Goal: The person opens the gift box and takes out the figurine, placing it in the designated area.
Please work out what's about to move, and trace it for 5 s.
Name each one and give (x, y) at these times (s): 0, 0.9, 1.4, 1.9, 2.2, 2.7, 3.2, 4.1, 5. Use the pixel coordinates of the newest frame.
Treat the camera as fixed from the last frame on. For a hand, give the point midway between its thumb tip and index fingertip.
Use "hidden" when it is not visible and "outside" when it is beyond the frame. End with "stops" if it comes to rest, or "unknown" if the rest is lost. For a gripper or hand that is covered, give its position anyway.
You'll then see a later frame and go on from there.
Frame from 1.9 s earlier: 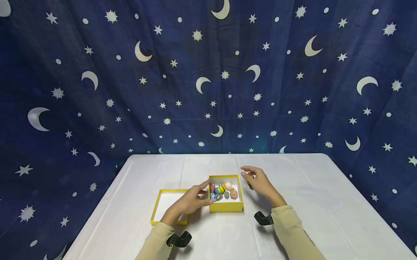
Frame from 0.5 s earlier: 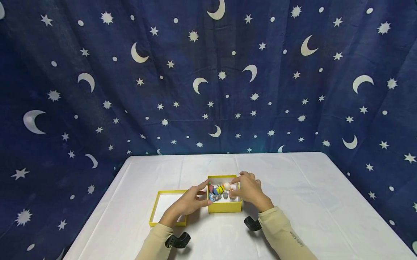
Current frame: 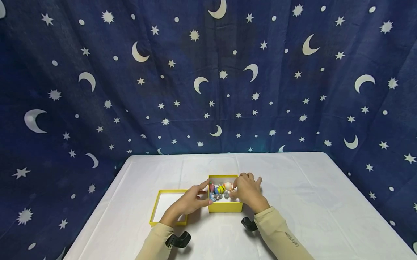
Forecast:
small peach pig figurine: (233, 194) (233, 195) (232, 193) (230, 185) (232, 180) (236, 175) (239, 173) (247, 166) (251, 164)
right hand: (233, 193) (236, 196) (233, 194) (232, 186) (232, 181) (236, 176) (238, 172) (246, 162) (252, 159)

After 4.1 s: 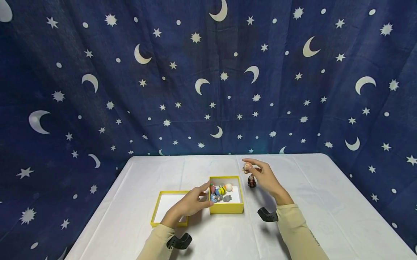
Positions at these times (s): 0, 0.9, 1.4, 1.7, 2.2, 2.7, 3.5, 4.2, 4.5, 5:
small peach pig figurine: (248, 168) (252, 165) (257, 164) (261, 164) (263, 167) (263, 173) (262, 179) stops
right hand: (246, 163) (252, 161) (258, 160) (261, 160) (265, 163) (264, 170) (263, 176) stops

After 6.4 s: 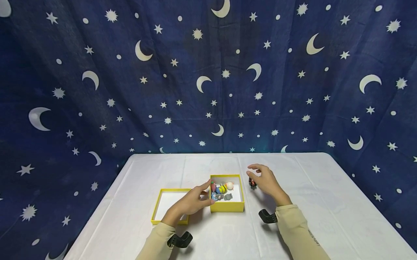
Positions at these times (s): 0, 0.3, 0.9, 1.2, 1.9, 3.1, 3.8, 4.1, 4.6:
right hand: (250, 170) (245, 173) (235, 177) (231, 180) (225, 184) (224, 191) (225, 195) (225, 194) (227, 185)

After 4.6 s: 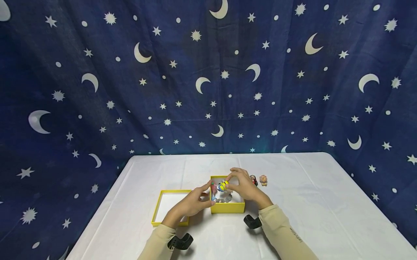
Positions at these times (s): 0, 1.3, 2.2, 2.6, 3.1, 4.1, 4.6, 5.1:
yellow and blue Minion figurine: (223, 186) (238, 169) (246, 165) (249, 163) (255, 161) (267, 161) (271, 163) (274, 169)
right hand: (227, 186) (242, 168) (246, 165) (249, 162) (256, 160) (268, 159) (274, 161) (275, 168)

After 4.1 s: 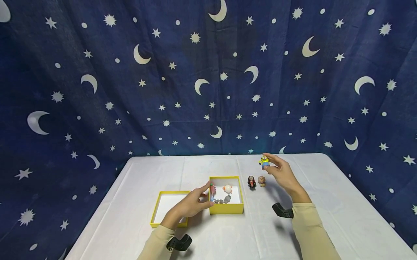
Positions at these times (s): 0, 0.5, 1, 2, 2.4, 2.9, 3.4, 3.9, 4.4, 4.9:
yellow and blue Minion figurine: (265, 162) (270, 164) (272, 170) (272, 179) stops
right hand: (267, 160) (272, 162) (273, 169) (274, 179) (274, 180) (275, 178) (276, 177) (278, 171) (275, 166) (265, 166)

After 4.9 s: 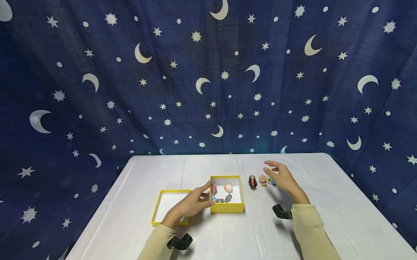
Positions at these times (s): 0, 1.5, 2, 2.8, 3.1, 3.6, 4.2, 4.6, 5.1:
small gray figurine: (228, 199) (228, 199) (228, 199) (228, 198) (228, 198) (229, 199) (232, 188) (234, 183) (238, 178)
right hand: (266, 166) (235, 181) (231, 191) (230, 197) (231, 199) (233, 198) (237, 187) (239, 182) (242, 177)

